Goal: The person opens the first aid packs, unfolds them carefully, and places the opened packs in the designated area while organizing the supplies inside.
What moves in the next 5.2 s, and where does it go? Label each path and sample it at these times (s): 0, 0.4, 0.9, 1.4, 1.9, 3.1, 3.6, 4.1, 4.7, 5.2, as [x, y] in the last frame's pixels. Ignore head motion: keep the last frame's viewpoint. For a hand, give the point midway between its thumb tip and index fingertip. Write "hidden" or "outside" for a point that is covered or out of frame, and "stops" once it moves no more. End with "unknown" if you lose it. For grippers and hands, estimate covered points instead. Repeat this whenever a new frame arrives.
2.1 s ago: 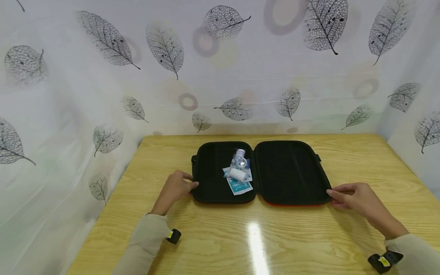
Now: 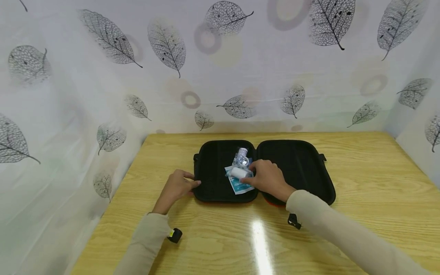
wrapped white gauze roll: [239, 173] [238, 174] [244, 173] [266, 164] [293, 158] [308, 153] [301, 153] [305, 154] [299, 155] [289, 155]
right hand: [244, 177] [244, 177] [251, 174] [274, 166] [300, 161] [315, 153] [309, 154] [313, 156] [306, 156] [300, 155]

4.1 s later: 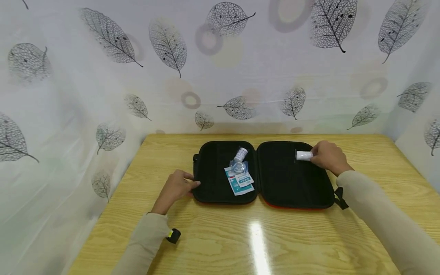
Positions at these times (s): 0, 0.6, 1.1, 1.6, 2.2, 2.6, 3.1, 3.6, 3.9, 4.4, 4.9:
wrapped white gauze roll: [305, 156] [299, 156] [289, 157] stops
right hand: [313, 157] [306, 158] [300, 157] [299, 157] [299, 158] [297, 155] [273, 163] [250, 167] [242, 167] stops

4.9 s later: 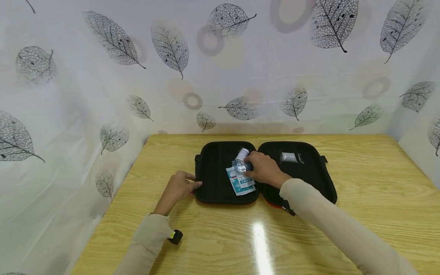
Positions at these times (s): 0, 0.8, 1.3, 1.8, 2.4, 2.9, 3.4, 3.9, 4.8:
tape roll in clear wrapper: [241, 168] [271, 162] [298, 163] [314, 166] [313, 169] [303, 171] [295, 171] stops
right hand: [244, 169] [274, 165] [301, 166] [317, 169] [316, 172] [306, 174] [303, 171] [303, 170] [271, 159]

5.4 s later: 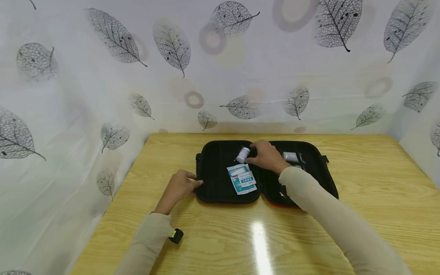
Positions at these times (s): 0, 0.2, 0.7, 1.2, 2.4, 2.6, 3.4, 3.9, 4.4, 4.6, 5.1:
bandage roll with printed wrapper: [243, 155] [243, 155] [243, 155] [245, 153] [292, 165] [305, 169] [317, 182] [313, 183] [314, 183] [315, 183] [311, 184]
right hand: [248, 153] [245, 153] [242, 158] [244, 155] [292, 165] [303, 170] [317, 183] [313, 183] [316, 182] [317, 182] [314, 182]

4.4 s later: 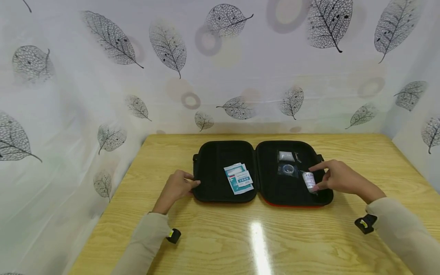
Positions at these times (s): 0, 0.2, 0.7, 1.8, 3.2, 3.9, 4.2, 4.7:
bandage roll with printed wrapper: [309, 181] [310, 182] [307, 182] [296, 181] stops
left hand: [197, 181] [197, 181] [197, 181] [197, 181] [195, 177] [224, 173] [232, 173] [236, 178]
right hand: [311, 180] [312, 180] [309, 181] [302, 180] [325, 172] [322, 175] [320, 174] [319, 173]

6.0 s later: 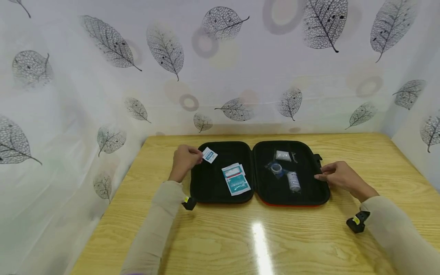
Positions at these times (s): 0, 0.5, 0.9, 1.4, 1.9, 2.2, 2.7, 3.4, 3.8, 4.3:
left hand: [201, 155] [198, 155] [203, 155] [209, 156] [207, 158] [212, 164] [221, 172] [222, 170] [227, 169] [228, 171]

